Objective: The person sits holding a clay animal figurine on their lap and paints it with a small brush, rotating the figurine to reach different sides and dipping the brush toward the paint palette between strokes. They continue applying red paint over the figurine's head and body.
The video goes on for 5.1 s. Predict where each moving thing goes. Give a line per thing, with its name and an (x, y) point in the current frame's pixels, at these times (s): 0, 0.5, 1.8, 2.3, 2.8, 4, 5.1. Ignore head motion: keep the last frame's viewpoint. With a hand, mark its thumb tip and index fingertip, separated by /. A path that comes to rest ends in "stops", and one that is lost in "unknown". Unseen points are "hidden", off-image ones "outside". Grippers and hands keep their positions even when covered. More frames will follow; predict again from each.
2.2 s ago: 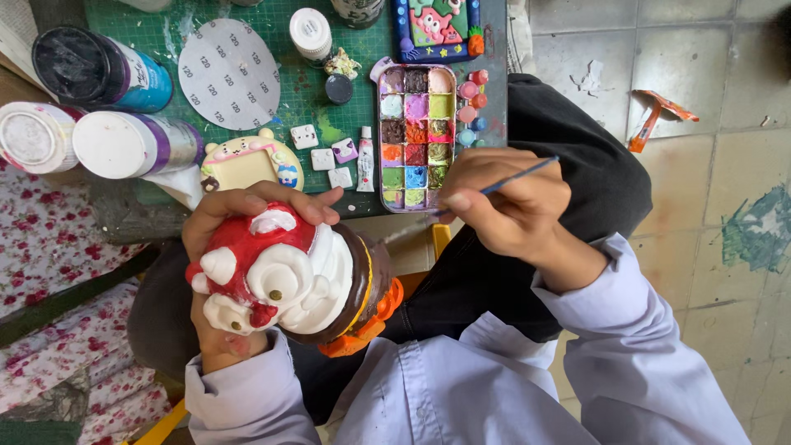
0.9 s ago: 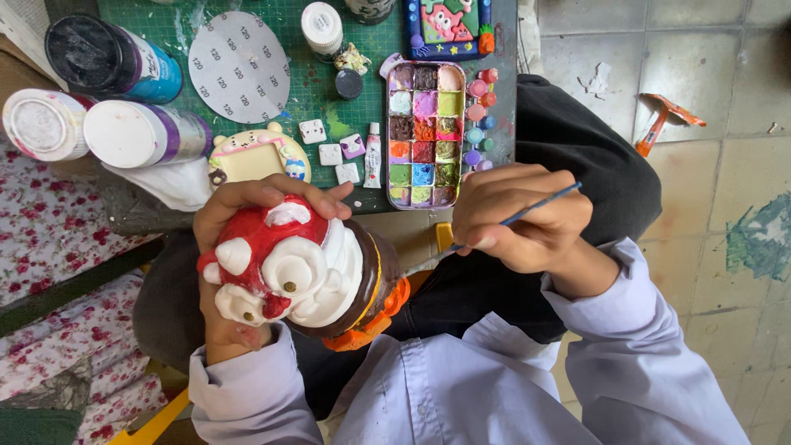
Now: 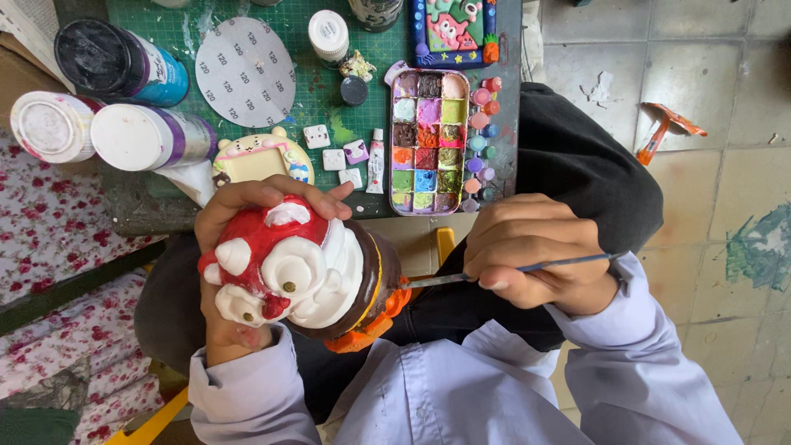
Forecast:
red, white and brown clay lion figurine: (308, 271) (308, 280) (307, 302) (289, 310) (282, 317) (308, 265) (314, 256)
thin blue-handled paintbrush: (507, 271) (507, 268) (509, 289) (487, 240) (460, 254) (495, 277) (494, 272)
left hand: (224, 283)/(282, 191) (252, 346)/(282, 202) (256, 375)/(287, 223) (226, 383)/(259, 207) (223, 389)/(259, 223) (304, 316)/(291, 186) (316, 307)/(298, 182)
right hand: (483, 262)/(487, 253) (489, 260)/(490, 253) (502, 282)/(494, 268) (517, 229)/(491, 233) (479, 239)/(460, 248) (478, 274)/(480, 268) (468, 265)/(473, 263)

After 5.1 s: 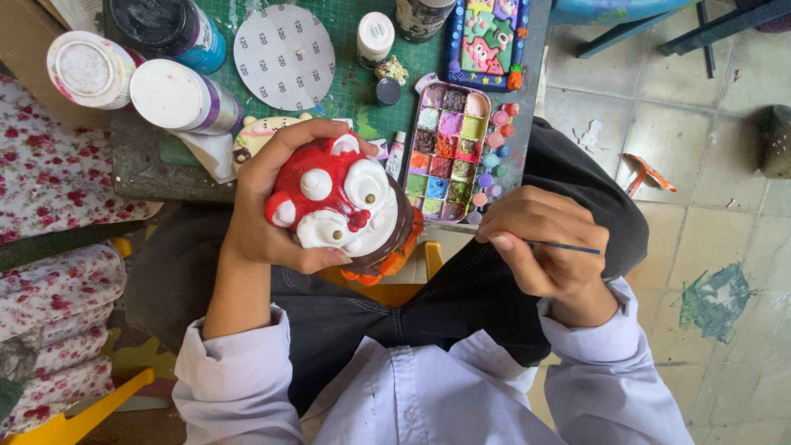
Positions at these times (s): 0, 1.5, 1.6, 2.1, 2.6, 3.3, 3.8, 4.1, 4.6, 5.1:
red, white and brown clay lion figurine: (345, 209) (348, 207) (351, 207) (352, 206) (350, 206) (379, 242) (380, 240) stops
thin blue-handled paintbrush: (513, 240) (525, 229) (519, 231) (511, 236) (502, 234) (516, 241) (503, 241) (505, 241) (511, 249) (521, 244)
left hand: (340, 258)/(339, 137) (349, 256)/(343, 136) (350, 258)/(345, 137) (350, 258)/(347, 138) (349, 256)/(346, 138) (331, 225)/(420, 156) (333, 222)/(421, 154) stops
right hand: (490, 232)/(493, 231) (505, 213)/(508, 216) (498, 217)/(501, 220) (487, 221)/(495, 225) (489, 220)/(503, 232) (517, 235)/(501, 241) (497, 237)/(489, 244) (501, 236)/(492, 240) (503, 247)/(494, 245) (501, 244)/(494, 244)

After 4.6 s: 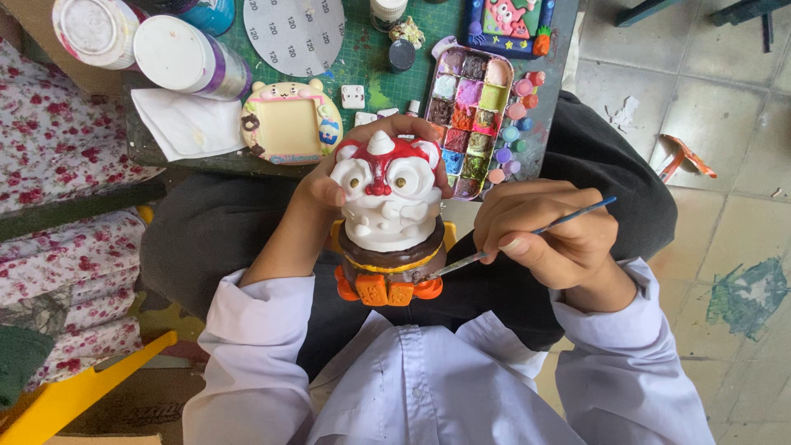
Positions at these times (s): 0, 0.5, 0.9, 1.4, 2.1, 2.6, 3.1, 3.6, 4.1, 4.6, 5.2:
red, white and brown clay lion figurine: (388, 220) (388, 219) (386, 218) (385, 216) (378, 213) (376, 211) (372, 210) (371, 208) (369, 206) (359, 197) (352, 192)
thin blue-handled paintbrush: (519, 240) (530, 234) (519, 240) (541, 245) (535, 251) (539, 253) (543, 262) (544, 273) (541, 288) (547, 283) (541, 278)
left hand: (342, 199)/(436, 131) (341, 201)/(435, 134) (340, 200)/(430, 133) (330, 196)/(423, 130) (315, 196)/(415, 123) (308, 188)/(406, 119) (304, 186)/(405, 119) (298, 182)/(400, 114) (288, 179)/(395, 113) (267, 164)/(380, 91) (257, 162)/(369, 88)
right hand: (511, 237)/(502, 235) (509, 234)/(503, 233) (504, 233)/(502, 233) (521, 239)/(516, 241) (515, 250)/(514, 246) (519, 254)/(516, 250) (515, 263)/(515, 255) (515, 275)/(516, 262) (510, 284)/(514, 273) (522, 284)/(519, 269) (521, 287)/(512, 263)

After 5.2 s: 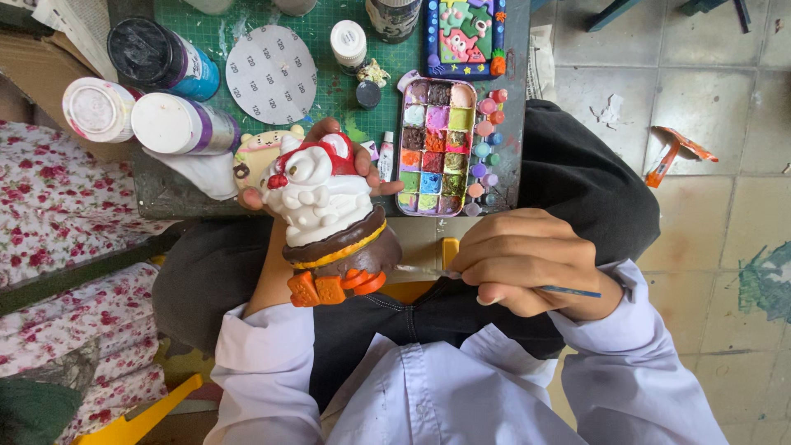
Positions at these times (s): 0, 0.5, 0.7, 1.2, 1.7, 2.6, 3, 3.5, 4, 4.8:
red, white and brown clay lion figurine: (330, 221) (334, 226) (342, 231) (337, 222) (332, 204) (324, 198) stops
thin blue-handled paintbrush: (499, 281) (492, 280) (499, 271) (536, 212) (437, 132) (529, 243) (504, 283) (484, 278) (491, 285) (491, 282)
left hand: (239, 204)/(332, 126) (250, 210)/(341, 128) (263, 215)/(357, 140) (262, 213)/(341, 126) (276, 201)/(328, 114) (267, 195)/(315, 108) (254, 202)/(300, 100) (254, 205)/(299, 110) stops
right hand: (479, 291)/(473, 270) (478, 282)/(478, 270) (479, 277)/(476, 267) (519, 190)/(514, 196) (426, 132)/(437, 129) (570, 248)/(540, 246) (518, 309)/(498, 277) (496, 300)/(482, 273) (487, 293)/(480, 271) (478, 283)/(475, 270)

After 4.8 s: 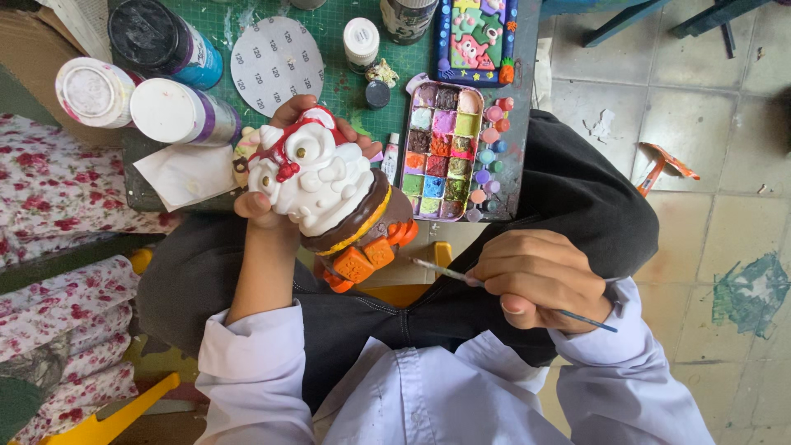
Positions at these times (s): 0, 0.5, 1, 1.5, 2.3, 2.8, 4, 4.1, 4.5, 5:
red, white and brown clay lion figurine: (334, 198) (334, 194) (350, 185) (367, 209) (388, 195) (381, 190) (352, 197) (351, 195) (349, 183) (339, 182)
thin blue-handled paintbrush: (513, 294) (502, 297) (541, 181) (492, 120) (525, 118) (508, 131) (465, 134) (499, 132) (547, 131) (482, 123)
left hand: (264, 204)/(312, 103) (265, 203)/(310, 96) (284, 184)/(319, 87) (299, 198)/(337, 107) (340, 224)/(352, 112) (373, 196)/(341, 125) (336, 207)/(324, 120) (338, 198)/(312, 113) (334, 187)/(304, 106) (327, 192)/(289, 107)
right hand: (502, 295)/(494, 280) (488, 310)/(488, 280) (549, 214)/(535, 179) (416, 251)/(453, 165) (434, 229)/(489, 148) (427, 232)/(471, 155) (451, 132)/(452, 130) (482, 124)/(480, 125) (576, 113)/(546, 123) (478, 112)/(472, 116)

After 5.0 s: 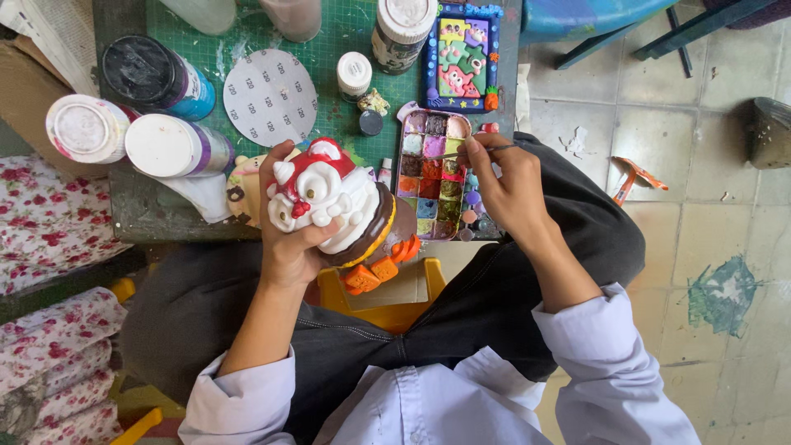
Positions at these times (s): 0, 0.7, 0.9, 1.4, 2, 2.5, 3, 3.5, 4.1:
red, white and brown clay lion figurine: (342, 215) (344, 208) (336, 201) stops
thin blue-handled paintbrush: (476, 152) (498, 162) (514, 284) (492, 295) (485, 292) (489, 293) (486, 291) (494, 277) (493, 283)
left hand: (332, 226)/(291, 143) (337, 217)/(290, 141) (332, 210)/(274, 137) (319, 211)/(270, 135) (319, 210)/(271, 136) (319, 207)/(268, 136) (315, 204)/(271, 135) (311, 200)/(303, 140) (311, 201)/(301, 139)
right hand: (472, 143)/(466, 145) (516, 149)/(499, 157) (534, 296)/(503, 274) (496, 324)/(479, 288) (480, 308)/(472, 280) (480, 308)/(473, 281) (484, 301)/(477, 275) (498, 293)/(481, 264) (483, 294)/(472, 272)

